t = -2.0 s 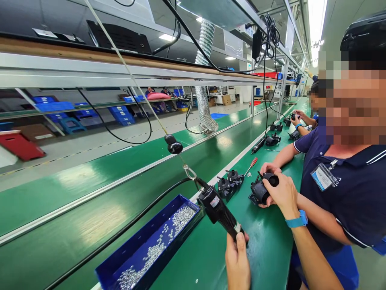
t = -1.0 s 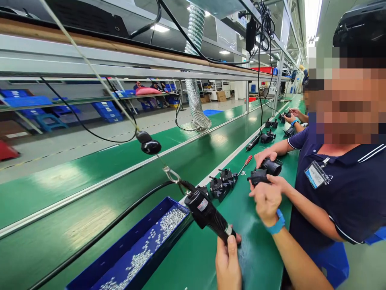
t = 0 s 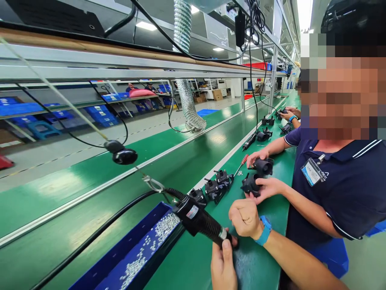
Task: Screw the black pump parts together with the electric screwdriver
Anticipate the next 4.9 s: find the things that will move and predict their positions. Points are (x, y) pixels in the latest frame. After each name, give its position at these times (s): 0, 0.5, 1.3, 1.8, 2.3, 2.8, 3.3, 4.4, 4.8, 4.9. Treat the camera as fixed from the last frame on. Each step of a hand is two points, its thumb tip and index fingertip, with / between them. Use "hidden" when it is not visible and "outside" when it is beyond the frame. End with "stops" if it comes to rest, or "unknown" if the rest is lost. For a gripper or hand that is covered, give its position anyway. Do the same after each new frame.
black electric screwdriver: (201, 221) (205, 219) (207, 217) (199, 213) (194, 211) (194, 215) (195, 223) (199, 228) (192, 228) (190, 230)
black plastic pump: (251, 185) (251, 185) (241, 211) (255, 237) (250, 241) (250, 236) (251, 233) (245, 233) (242, 237) (242, 236)
left hand: (225, 240)/(228, 233) (226, 239)/(229, 229) (227, 240)/(231, 233) (228, 241)/(212, 230) (219, 240)/(209, 231) (221, 238)/(210, 230) (224, 240)/(221, 236) (237, 244)/(227, 237) (227, 245)/(227, 237) (227, 245)/(227, 237)
right hand: (223, 218)/(224, 215) (250, 208)/(248, 208) (240, 218)/(244, 193) (252, 244)/(264, 207) (243, 257)/(258, 210) (244, 250)/(257, 205) (262, 207)/(247, 208) (251, 231)/(250, 208) (240, 255)/(247, 214) (241, 256)/(246, 213)

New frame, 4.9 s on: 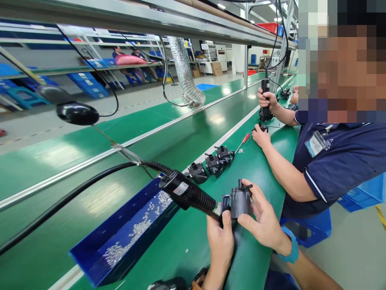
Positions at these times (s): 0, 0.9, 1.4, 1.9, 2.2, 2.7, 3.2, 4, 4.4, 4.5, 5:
black electric screwdriver: (190, 195) (196, 193) (202, 192) (201, 192) (201, 191) (207, 195) (213, 186) (203, 184) (202, 184) stops
black plastic pump: (239, 202) (242, 175) (244, 182) (247, 182) (242, 165) (240, 173) stops
black plastic pump: (166, 286) (166, 286) (166, 286) (166, 286) (166, 286) (166, 286) (166, 286) (201, 264) (201, 253) stops
left hand: (225, 209)/(225, 204) (222, 211)/(226, 208) (223, 210)/(227, 206) (224, 209)/(228, 205) (223, 209)/(228, 206) (230, 210)/(224, 200) (241, 272)/(223, 236) (191, 275)/(201, 232) (158, 242)/(158, 220) (145, 232)/(147, 223) (135, 233)/(136, 232)
right hand: (238, 218)/(245, 183) (232, 186)/(242, 157) (239, 197)/(245, 173) (246, 175)/(243, 174) (233, 172)/(238, 158) (223, 194)/(223, 170) (201, 204)/(209, 196) (193, 206)/(203, 197) stops

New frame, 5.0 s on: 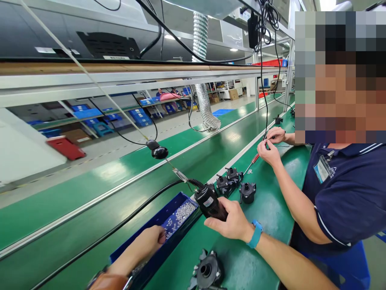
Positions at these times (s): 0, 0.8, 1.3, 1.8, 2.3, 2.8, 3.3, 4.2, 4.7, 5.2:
black electric screwdriver: (210, 204) (213, 204) (211, 206) (177, 211) stops
black plastic pump: (208, 271) (208, 271) (208, 271) (208, 271) (218, 269) (218, 271) (219, 271) (215, 272) stops
left hand: (158, 247)/(159, 245) (155, 238)/(155, 242) (191, 286)/outside outside outside outside outside outside outside outside
right hand: (203, 225)/(213, 217) (206, 225)/(215, 216) (209, 226)/(217, 220) (219, 229)/(221, 207) outside/(213, 246) outside/(213, 249) (222, 289)/(214, 250) outside/(209, 252) outside/(209, 256) (222, 286)/(211, 259)

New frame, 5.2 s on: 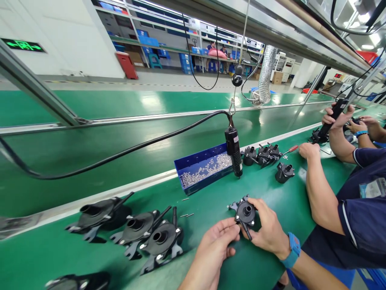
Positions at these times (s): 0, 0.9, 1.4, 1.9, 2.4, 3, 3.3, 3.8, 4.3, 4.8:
black electric screwdriver: (234, 151) (234, 151) (237, 157) (279, 162) (266, 173) (261, 177) (262, 178) (252, 182) (251, 182) (309, 160)
black plastic pump: (245, 213) (245, 213) (247, 213) (248, 214) (249, 214) (249, 215) (250, 216) (250, 216) (249, 217) (237, 212)
left hand: (241, 224)/(239, 221) (245, 211)/(238, 216) (248, 210)/(240, 216) (249, 209)/(241, 217) (249, 211)/(241, 218) (249, 211)/(241, 216) (249, 211)/(241, 217) (249, 211)/(240, 216) (249, 209)/(239, 217) (217, 182)/(215, 181)
right hand: (246, 224)/(246, 201) (258, 222)/(253, 202) (228, 161)/(231, 157) (324, 146)/(261, 157) (291, 170)/(243, 182) (293, 172)/(243, 185) (288, 176)/(242, 191) (273, 175)/(230, 196) (280, 173)/(232, 191) (334, 157)/(284, 161)

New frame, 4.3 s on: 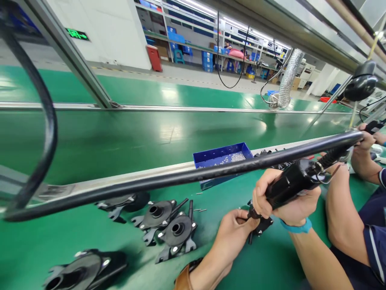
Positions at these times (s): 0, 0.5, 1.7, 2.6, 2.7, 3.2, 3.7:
black electric screwdriver: (285, 187) (346, 173) (298, 170) (322, 186) (329, 190) (330, 190) (309, 191)
black plastic pump: (259, 222) (246, 214) stops
left hand: (266, 214)/(252, 219) (234, 180)/(232, 178) (270, 230)/(268, 241) (260, 233)/(251, 245) (261, 229)/(254, 242) (254, 226)/(252, 234) (251, 227)/(253, 235)
right hand: (318, 182)/(264, 194) (383, 175)/(323, 170) (317, 156)/(281, 167) (339, 173)/(296, 188) (362, 186)/(307, 192) (374, 199)/(312, 186) (340, 193)/(281, 195)

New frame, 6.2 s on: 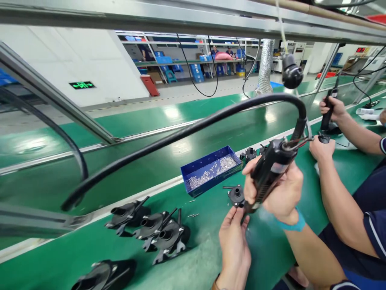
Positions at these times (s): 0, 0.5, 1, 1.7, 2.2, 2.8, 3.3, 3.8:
black electric screwdriver: (268, 173) (261, 171) (261, 176) (266, 174) (288, 170) (267, 179) (266, 184) (263, 184)
black plastic pump: (238, 197) (241, 192) (241, 192) (247, 209) stops
left hand: (243, 207)/(239, 207) (233, 204)/(229, 201) (248, 199)/(242, 184) (235, 200)/(237, 206) (225, 201)/(228, 206) (240, 215)/(238, 219) (240, 211)/(236, 221) (241, 214)/(239, 222)
right hand: (285, 146)/(266, 147) (242, 174)/(246, 166) (246, 190)/(244, 176) (250, 184)/(250, 176) (268, 176)/(265, 168) (237, 198)/(242, 187) (241, 200)/(241, 190) (241, 199)/(243, 191)

